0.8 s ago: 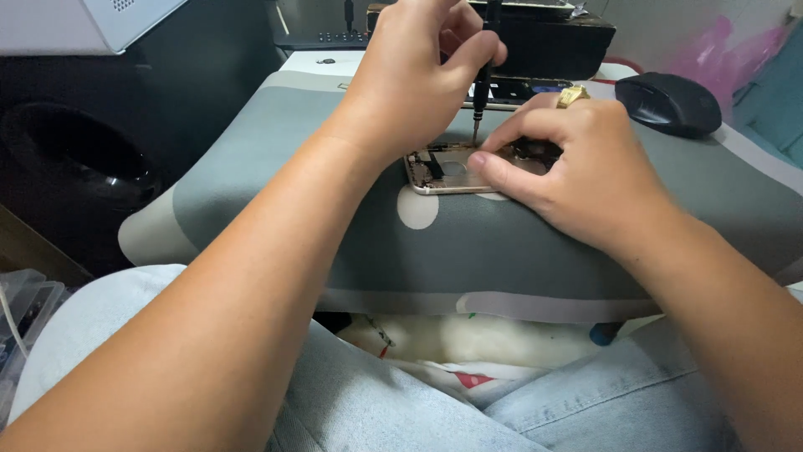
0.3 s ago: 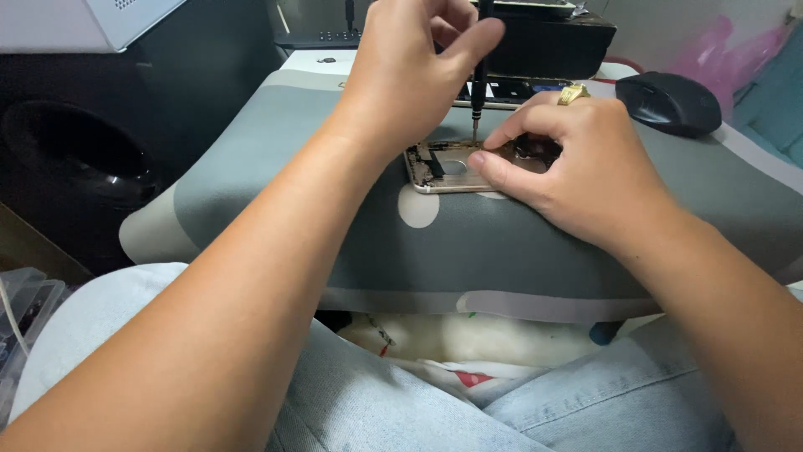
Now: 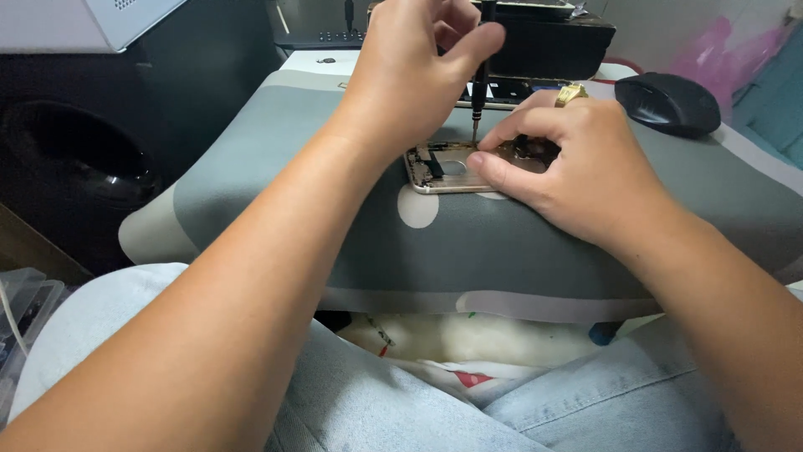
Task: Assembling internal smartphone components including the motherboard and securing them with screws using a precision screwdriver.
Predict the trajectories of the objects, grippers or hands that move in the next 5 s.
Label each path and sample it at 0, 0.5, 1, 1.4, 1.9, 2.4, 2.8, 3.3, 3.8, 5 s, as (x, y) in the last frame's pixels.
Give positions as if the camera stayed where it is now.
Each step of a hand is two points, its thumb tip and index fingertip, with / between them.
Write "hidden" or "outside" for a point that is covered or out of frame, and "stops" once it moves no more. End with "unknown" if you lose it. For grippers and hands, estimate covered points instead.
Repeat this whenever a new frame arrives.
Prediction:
black precision screwdriver: (481, 73) (482, 70) (320, 46) (356, 53) (408, 63) (396, 62) (386, 62) hidden hidden (367, 47)
gold smartphone rear housing: (479, 168) (479, 168) (479, 168) (479, 168) (479, 168) (479, 168) (479, 168) (479, 168) (479, 168) (508, 177)
smartphone motherboard: hidden hidden (571, 132) (586, 108) (475, 125) (410, 86) (431, 115) hidden hidden (506, 147)
left hand: (498, 33)/(486, 53) (497, 29)/(481, 50) outside/(319, 2) outside (457, 122)/(450, 119) (411, 105)/(395, 97) (428, 136)/(415, 127) (448, 152)/(457, 149) (450, 151)/(465, 154) (413, 69)/(420, 84)
right hand: (472, 162)/(482, 157) (471, 164)/(482, 150) (608, 142)/(603, 140) (624, 125)/(625, 124) (490, 131)/(485, 129) (440, 162)/(449, 159) (425, 163)/(445, 187) (449, 165)/(447, 180) (450, 168)/(445, 184) (479, 207)/(490, 132)

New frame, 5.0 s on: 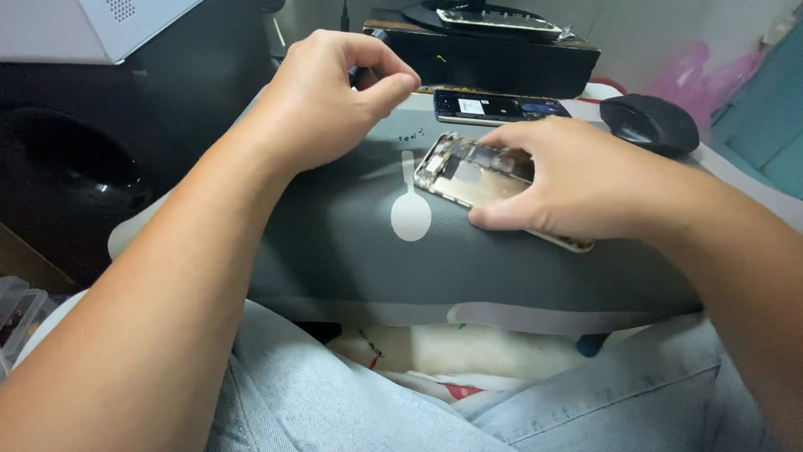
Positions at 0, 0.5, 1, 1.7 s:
black precision screwdriver: (364, 63) (411, 90) hidden hidden
gold smartphone rear housing: (499, 191) (507, 183) (507, 134) (502, 125)
smartphone motherboard: (497, 161) (532, 170) (539, 124) (531, 117)
left hand: (409, 85)/(415, 99) (466, 124)/(471, 82) (470, 58)/(479, 46) (471, 45)/(475, 63)
right hand: (471, 218)/(481, 146) (509, 140)/(491, 144) (521, 91)/(508, 75) (533, 79)/(496, 63)

